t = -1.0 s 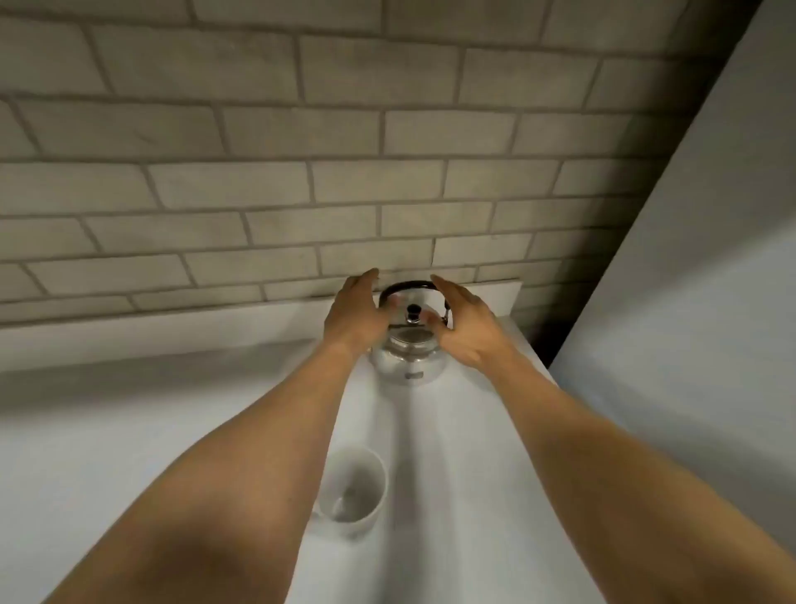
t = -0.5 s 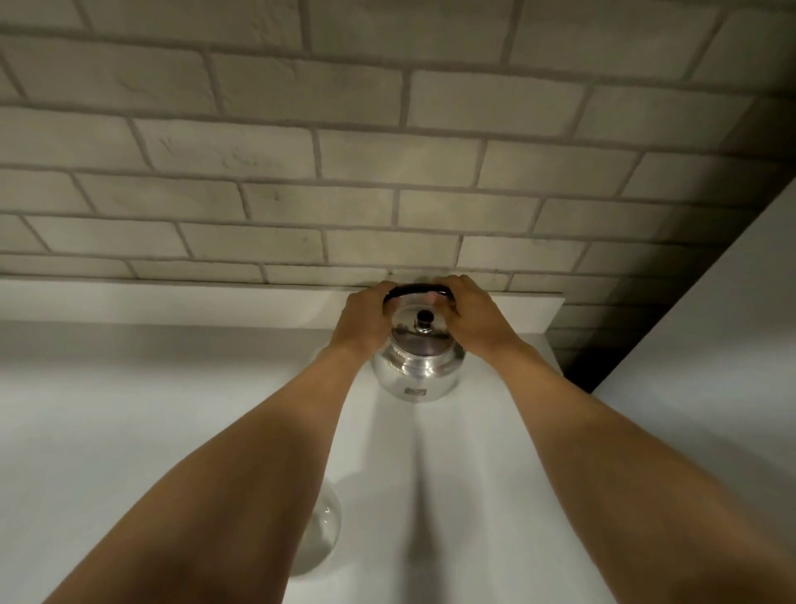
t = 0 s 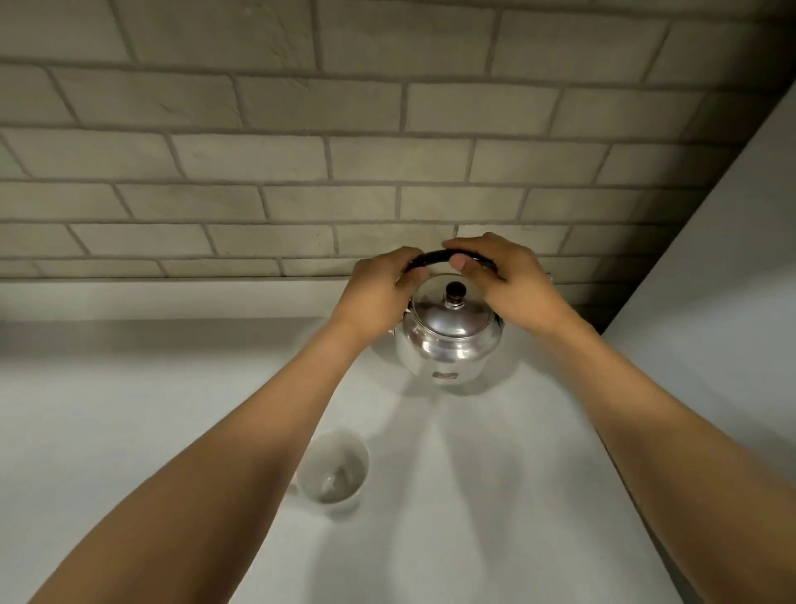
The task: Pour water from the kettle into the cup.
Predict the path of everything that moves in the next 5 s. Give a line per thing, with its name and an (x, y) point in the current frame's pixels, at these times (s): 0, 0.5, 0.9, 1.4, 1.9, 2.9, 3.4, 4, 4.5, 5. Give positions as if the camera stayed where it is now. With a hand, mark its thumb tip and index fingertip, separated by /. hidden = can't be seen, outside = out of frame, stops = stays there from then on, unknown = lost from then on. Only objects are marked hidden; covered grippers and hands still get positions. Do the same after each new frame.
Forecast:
silver metal kettle with black handle: (449, 331) (493, 424) (492, 480) (480, 485) (480, 481) (490, 464) (506, 461) (506, 456) (509, 456) (512, 449)
left hand: (419, 269)/(424, 264) (488, 469)/(459, 385) (478, 508)/(466, 439) (466, 507)/(442, 438) (461, 503)/(434, 438) (473, 483)/(436, 421) (483, 481)/(440, 418) (481, 478)/(437, 414) (484, 476)/(439, 415) (481, 470)/(437, 409)
right hand: (457, 259)/(444, 244) (489, 321)/(478, 299) (480, 382)/(469, 355) (435, 400)/(427, 374) (397, 414)/(394, 389) (352, 421)/(359, 400) (340, 430)/(347, 408) (330, 428)/(340, 410) (324, 434)/(339, 410) (335, 420)/(344, 400)

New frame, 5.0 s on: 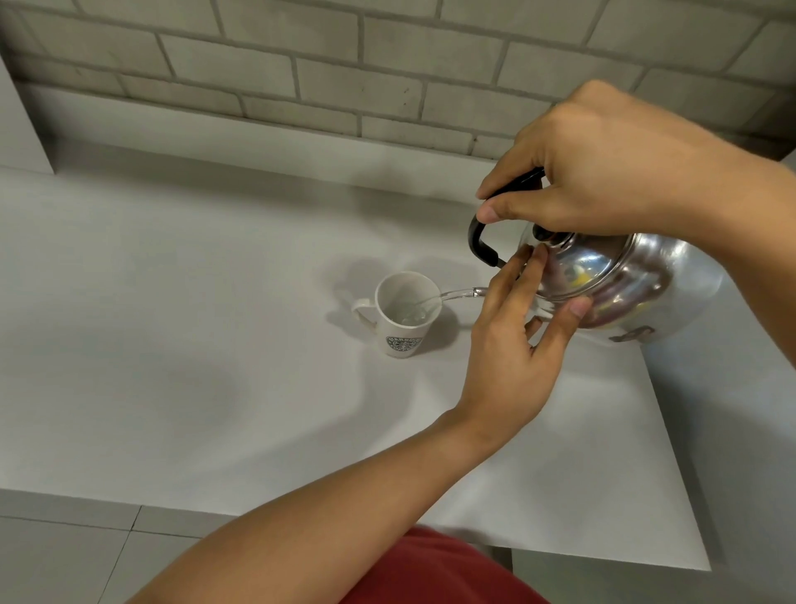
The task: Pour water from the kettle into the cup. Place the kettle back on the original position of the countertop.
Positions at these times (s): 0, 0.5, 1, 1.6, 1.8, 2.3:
silver metal kettle with black handle: (617, 268) (617, 260) (578, 284) (558, 315) (568, 291) (523, 215)
left hand: (570, 296)/(535, 243) (568, 289)/(532, 237) (550, 310)/(522, 258) (520, 321)/(515, 291) (529, 235)/(524, 200) (502, 158)/(504, 151)
right hand: (468, 208)/(467, 204) (463, 201)/(464, 195) (494, 202)/(489, 188) (578, 225)/(579, 202) (590, 208)/(595, 186) (561, 140)/(557, 124)

